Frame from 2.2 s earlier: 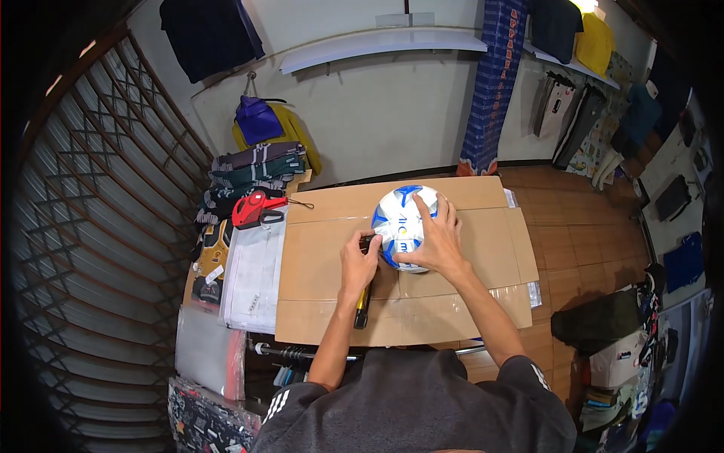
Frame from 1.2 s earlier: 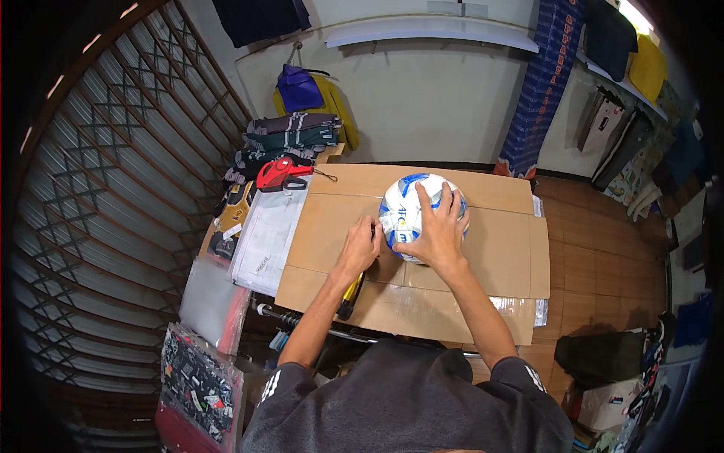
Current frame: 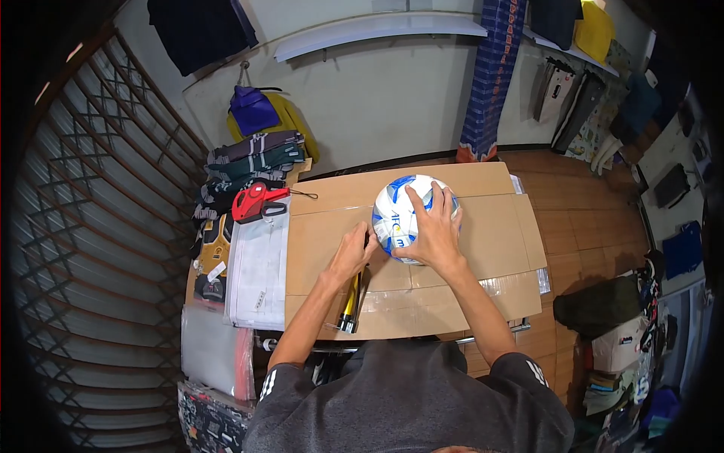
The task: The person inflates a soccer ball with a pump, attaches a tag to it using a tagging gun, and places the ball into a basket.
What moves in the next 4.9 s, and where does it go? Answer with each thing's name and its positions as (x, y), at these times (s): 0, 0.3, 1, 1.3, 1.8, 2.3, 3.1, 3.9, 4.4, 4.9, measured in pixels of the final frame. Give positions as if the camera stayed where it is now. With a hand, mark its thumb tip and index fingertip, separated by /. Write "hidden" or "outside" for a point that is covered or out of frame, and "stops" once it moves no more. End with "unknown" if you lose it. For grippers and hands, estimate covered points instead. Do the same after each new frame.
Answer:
white and blue soccer ball: (416, 217) (412, 217) (412, 215) (410, 217) (410, 218) (410, 220) (430, 226) (430, 226) (435, 226) (447, 225)
yellow and black hand pump: (353, 294) (345, 293) (286, 300) (277, 302) stops
red tagging gun: (256, 203) (256, 203) (256, 203) (256, 203) (254, 202) (257, 207) (418, 266) (503, 279) (519, 253) (509, 234)
left hand: (374, 235)/(369, 236) (370, 236)/(366, 236) (286, 239)/(284, 240) (273, 247)/(270, 244) (266, 211)/(245, 225) (270, 223)/(267, 215) (405, 293)/(385, 248) (479, 292)/(492, 246) (448, 258)/(422, 217) (466, 265)/(461, 224)
right hand: (400, 253)/(410, 189) (398, 254)/(406, 190) (400, 237)/(432, 180) (397, 242)/(424, 184) (395, 244)/(425, 188) (392, 248)/(425, 193) (410, 308)/(415, 283) (494, 307)/(502, 290) (504, 285)/(504, 271) (505, 259)/(499, 248)

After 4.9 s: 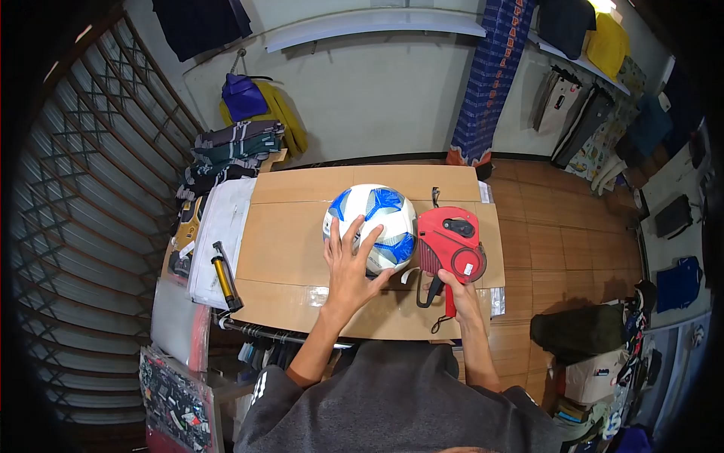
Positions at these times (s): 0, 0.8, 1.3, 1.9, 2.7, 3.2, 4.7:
white and blue soccer ball: (370, 229) (368, 228) (364, 231) (347, 238) (346, 246) (543, 382) outside
left hand: (388, 273)/(379, 229) (386, 271)/(379, 226) (377, 271)/(356, 228) (360, 266)/(316, 223) (329, 281)/(306, 218) (517, 414)/(548, 335) outside
right hand: (438, 273)/(438, 259) (434, 276)/(430, 272) (443, 269)/(440, 264) (453, 251)/(474, 252) (396, 256)/(402, 244) (555, 417)/(557, 397) outside

